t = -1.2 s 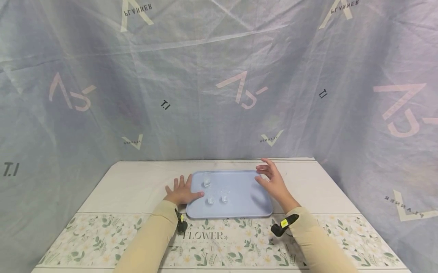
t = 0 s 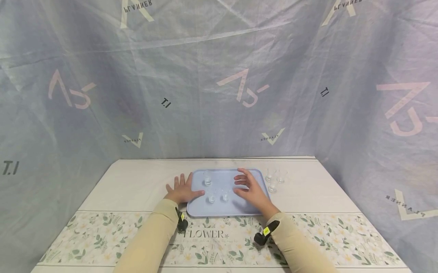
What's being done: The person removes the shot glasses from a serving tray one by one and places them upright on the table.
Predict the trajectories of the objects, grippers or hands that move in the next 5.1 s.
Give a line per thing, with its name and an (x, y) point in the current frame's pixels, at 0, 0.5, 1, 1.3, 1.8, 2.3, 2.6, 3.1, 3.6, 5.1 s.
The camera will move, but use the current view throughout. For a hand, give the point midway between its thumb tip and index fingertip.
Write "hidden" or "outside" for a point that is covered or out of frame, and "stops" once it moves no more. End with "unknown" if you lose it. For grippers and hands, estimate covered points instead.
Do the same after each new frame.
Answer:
clear shot glass: (224, 196) (224, 196) (225, 195) (225, 195) (225, 194) (226, 194) (228, 193) (238, 194) (248, 195) (273, 195)
right hand: (237, 180) (231, 183) (229, 184) (229, 184) (228, 185) (230, 182) (232, 182) (241, 183) (252, 183) (276, 183)

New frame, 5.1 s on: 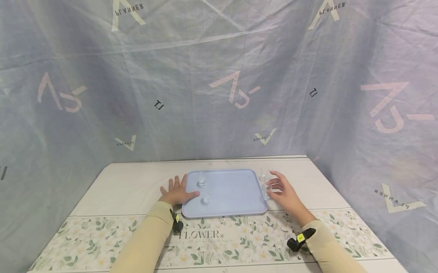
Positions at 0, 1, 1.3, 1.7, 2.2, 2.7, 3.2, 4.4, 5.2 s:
clear shot glass: (267, 194) (276, 191) (277, 189) stops
right hand: (270, 182) (280, 179) (281, 177) (282, 176) (281, 175) (281, 175) (283, 176) (276, 167) (240, 159)

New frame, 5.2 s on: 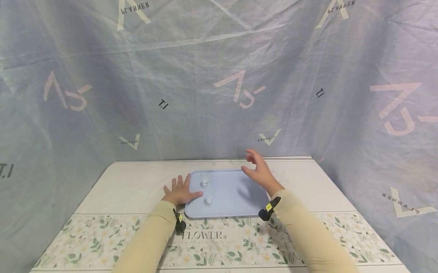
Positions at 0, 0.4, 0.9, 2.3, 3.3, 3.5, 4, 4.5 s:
clear shot glass: (205, 180) (205, 180) (205, 180) (205, 181) (208, 182) (211, 181) (220, 181) (228, 182)
right hand: (245, 159) (232, 161) (218, 165) (204, 172) (207, 169) (211, 168) (219, 169) (227, 171)

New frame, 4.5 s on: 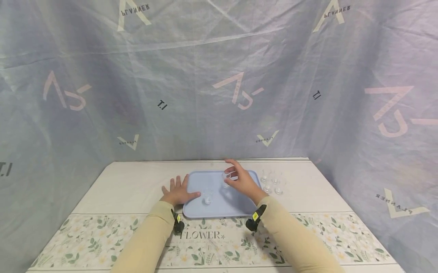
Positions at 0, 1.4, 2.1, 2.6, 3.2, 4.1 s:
clear shot glass: (226, 182) (249, 188) (260, 191) (268, 193) (272, 194) (272, 196)
right hand: (225, 171) (249, 178) (260, 181) (268, 182) (273, 184) (273, 187)

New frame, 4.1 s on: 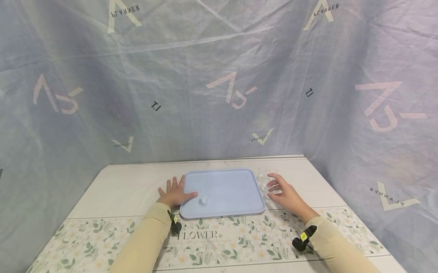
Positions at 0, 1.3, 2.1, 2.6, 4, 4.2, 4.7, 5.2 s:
clear shot glass: (204, 199) (204, 199) (204, 199) (204, 199) (205, 197) (207, 197) (216, 195) (231, 192)
right hand: (268, 185) (259, 174) (224, 175) (213, 178) (205, 183) (206, 183) (216, 182) (231, 180)

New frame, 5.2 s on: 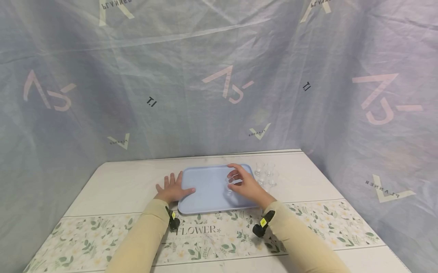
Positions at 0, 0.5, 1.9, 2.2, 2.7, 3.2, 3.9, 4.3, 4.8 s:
clear shot glass: (229, 188) (240, 187) (260, 181) (263, 180) (269, 179) (277, 180) (278, 182) (277, 186) (276, 188)
right hand: (229, 176) (239, 175) (260, 170) (263, 168) (269, 167) (278, 168) (280, 171) (279, 174) (279, 177)

